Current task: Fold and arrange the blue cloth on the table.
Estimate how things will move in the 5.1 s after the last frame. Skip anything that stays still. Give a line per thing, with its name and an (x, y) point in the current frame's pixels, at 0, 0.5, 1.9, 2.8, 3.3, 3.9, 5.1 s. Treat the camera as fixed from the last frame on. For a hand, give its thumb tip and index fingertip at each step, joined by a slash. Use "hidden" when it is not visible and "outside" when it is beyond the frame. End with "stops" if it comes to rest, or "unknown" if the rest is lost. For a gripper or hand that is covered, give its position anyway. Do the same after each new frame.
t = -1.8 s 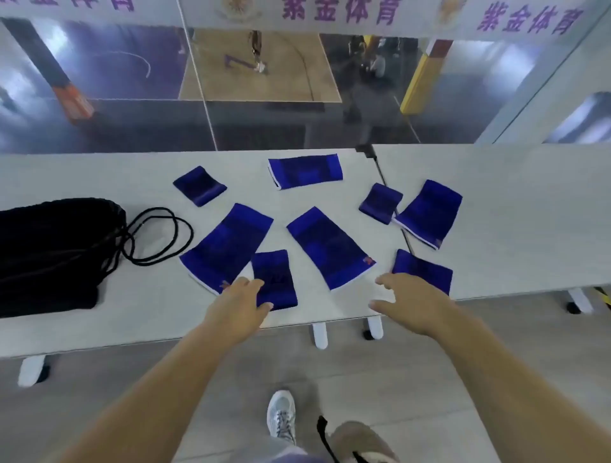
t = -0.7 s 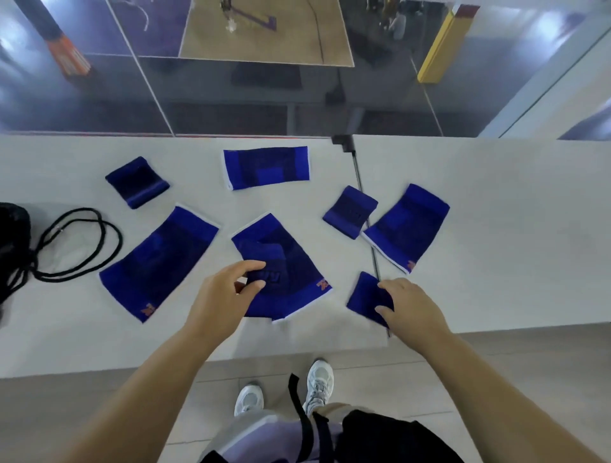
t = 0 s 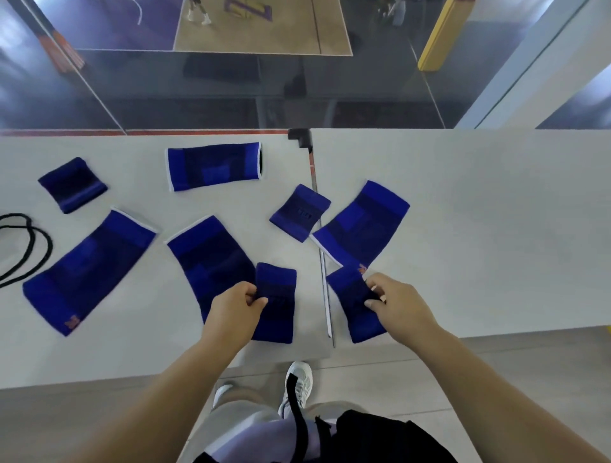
small blue wrist band: (275, 304) (275, 336) (300, 280) (333, 184) (337, 168) (339, 144) (346, 146)
small blue wrist band: (358, 304) (285, 295) (300, 275) (334, 185) (338, 169) (339, 144) (346, 145)
small blue wrist band: (300, 213) (300, 213) (300, 213) (300, 213) (300, 213) (300, 213) (273, 206)
left hand: (264, 295)/(260, 294) (250, 300)/(263, 302) (290, 291)/(287, 255) (286, 200)/(285, 198) (285, 173)/(285, 172) (276, 164)/(276, 166) (213, 241)/(214, 240)
right hand: (368, 299)/(368, 293) (299, 299)/(300, 290) (312, 289)/(308, 251) (344, 168)/(346, 166) (340, 166)/(338, 159) (346, 149)/(340, 142) (284, 202)/(285, 200)

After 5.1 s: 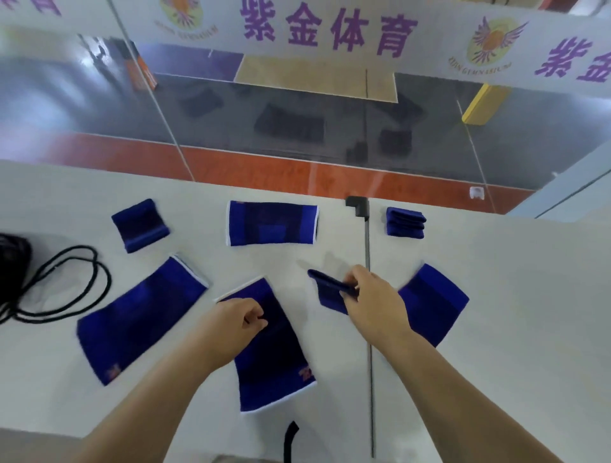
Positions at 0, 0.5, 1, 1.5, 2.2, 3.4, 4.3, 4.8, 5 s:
small blue wrist band: (332, 291) (269, 287) (218, 246) (237, 259) (350, 321) (319, 341) (355, 334) (365, 316) (367, 302)
small blue wrist band: (140, 225) (140, 225) (145, 225) (158, 231) (271, 280) (318, 311) (354, 332) (364, 319) (366, 304)
left hand: (266, 317)/(266, 314) (178, 303)/(178, 305) (133, 227)/(114, 221) (138, 223)/(141, 223) (255, 271)/(263, 271) (308, 336)/(312, 325) (327, 322)/(342, 317) (348, 304)/(350, 292) (350, 291)/(352, 277)
right hand: (343, 287)/(346, 287) (272, 270)/(269, 269) (224, 239)/(221, 235) (247, 254)/(242, 253) (360, 304)/(357, 304) (330, 327)/(338, 319) (376, 325)/(369, 319) (395, 314)/(377, 308) (391, 292)/(378, 280)

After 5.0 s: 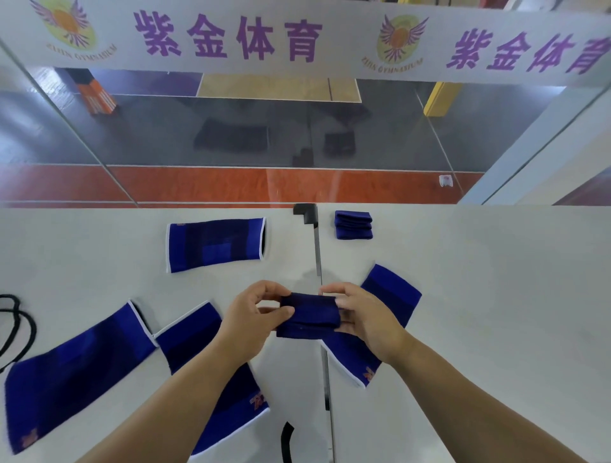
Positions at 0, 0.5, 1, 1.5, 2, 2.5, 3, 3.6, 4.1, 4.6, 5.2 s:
small blue wrist band: (308, 316) (336, 269) (331, 264) (358, 255) (365, 256) stops
small blue wrist band: (308, 319) (336, 272) (331, 266) (357, 256) (365, 256) stops
blue sleeve with white trim: (378, 310) (378, 310) (378, 310) (378, 310) (368, 323) (383, 360) (367, 363) (355, 354) (245, 365) (235, 359) (237, 363)
blue sleeve with white trim: (210, 374) (210, 374) (210, 374) (210, 374) (210, 374) (210, 374) (212, 377) (243, 361) (206, 347) (238, 356) (243, 364)
left hand: (289, 308)/(289, 293) (292, 276)/(291, 270) (290, 280)/(289, 274) (288, 281)/(287, 281) (282, 314)/(280, 317) (270, 364)/(272, 363) (216, 386)/(213, 361) (236, 377)/(244, 340) (227, 365)/(235, 350) (213, 361)/(216, 356) (217, 369)/(209, 370)
right hand: (331, 303)/(317, 292) (346, 262)/(352, 249) (342, 291)/(335, 274) (363, 261)/(358, 251) (380, 315)/(384, 298) (398, 372)/(399, 343) (387, 384)/(384, 342) (384, 368)/(374, 325) (275, 366)/(260, 326) (263, 367)/(259, 328) (268, 366)/(254, 330)

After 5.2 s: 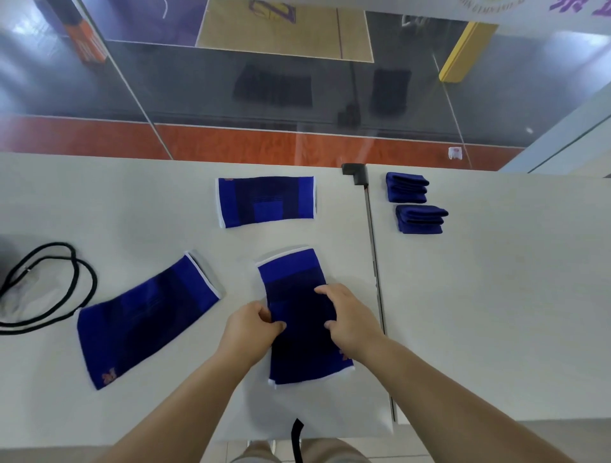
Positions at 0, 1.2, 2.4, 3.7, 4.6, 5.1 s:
blue sleeve with white trim: (303, 316) (306, 308) (320, 340) (429, 262) (438, 263) (438, 263)
blue sleeve with white trim: (303, 318) (306, 310) (319, 343) (428, 265) (439, 266) (439, 266)
blue sleeve with white trim: (145, 319) (145, 319) (145, 319) (145, 319) (164, 305) (234, 317)
left hand: (282, 321)/(274, 322) (286, 320)/(288, 286) (265, 330)/(266, 320) (340, 306)/(332, 299) (159, 322)/(157, 297) (201, 339)/(219, 320)
right hand: (330, 320)/(315, 286) (324, 321)/(323, 282) (318, 406)/(310, 368) (429, 262)/(426, 255) (261, 306)/(264, 293) (268, 347)/(261, 326)

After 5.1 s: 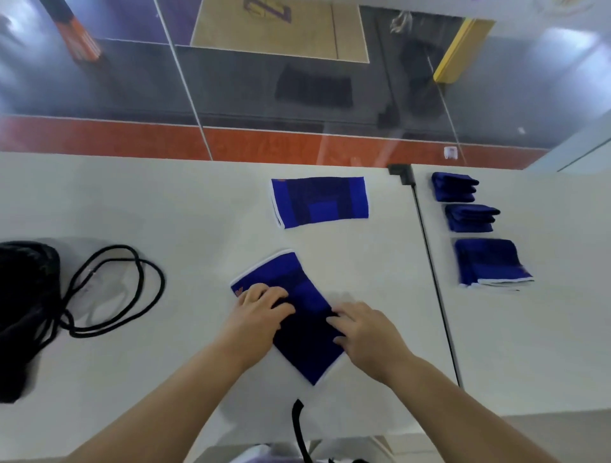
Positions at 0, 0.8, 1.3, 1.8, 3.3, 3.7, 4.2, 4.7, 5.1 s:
blue sleeve with white trim: (294, 317) (321, 320) (320, 318) (320, 318) (321, 322) (321, 318) (323, 323) (332, 299) (343, 307)
blue sleeve with white trim: (320, 200) (320, 200) (319, 198) (327, 196) (321, 321) (321, 316) (323, 321) (333, 297) (344, 305)
left hand: (270, 340)/(287, 320) (294, 288)/(295, 278) (250, 294)/(251, 281) (246, 304)/(248, 290) (292, 308)/(294, 294) (293, 304)/(287, 291) (299, 317)/(295, 318) (312, 307)/(306, 272) (317, 295)/(321, 291)
right hand: (340, 346)/(330, 325) (368, 270)/(367, 265) (319, 224)/(313, 202) (347, 213)/(333, 206) (343, 320)/(338, 294) (343, 313)/(343, 285) (345, 319)/(352, 316) (357, 303)/(352, 268) (360, 298)/(361, 289)

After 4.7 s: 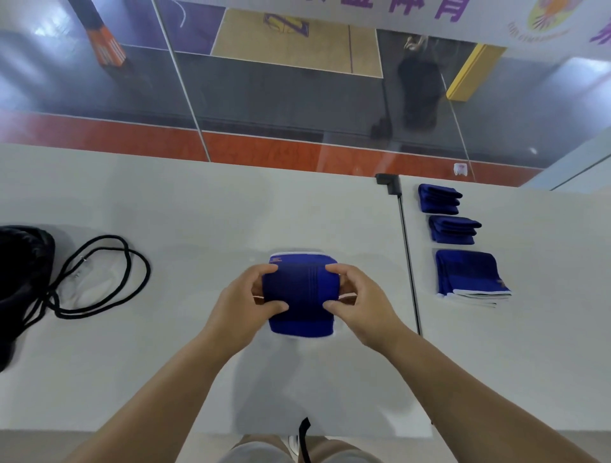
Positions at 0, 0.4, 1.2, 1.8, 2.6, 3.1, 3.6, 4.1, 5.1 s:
blue sleeve with white trim: (471, 274) (471, 274) (471, 274) (471, 274) (458, 309) (450, 306) (448, 283) (437, 281) (349, 308)
blue sleeve with white trim: (471, 277) (471, 277) (471, 277) (471, 277) (456, 309) (447, 306) (448, 281) (437, 281) (349, 308)
blue sleeve with white trim: (302, 297) (310, 305) (330, 339) (370, 338) (394, 325) (394, 326) (388, 326) (368, 329) (365, 342)
blue sleeve with white trim: (302, 295) (310, 303) (331, 335) (373, 335) (397, 322) (396, 323) (387, 324) (367, 327) (362, 339)
left hand: (282, 303)/(278, 269) (287, 292)/(289, 288) (303, 311)/(301, 295) (349, 310)/(350, 302) (364, 305)/(357, 295) (360, 310)/(353, 305) (350, 316)/(342, 311) (343, 295)/(334, 282) (340, 325)/(321, 311)
right hand: (326, 303)/(324, 269) (328, 297)/(330, 289) (346, 325)/(355, 315) (453, 301)/(452, 298) (458, 298)/(475, 297) (468, 305)/(459, 285) (475, 335)/(470, 312) (467, 280)/(455, 263) (365, 310)/(369, 290)

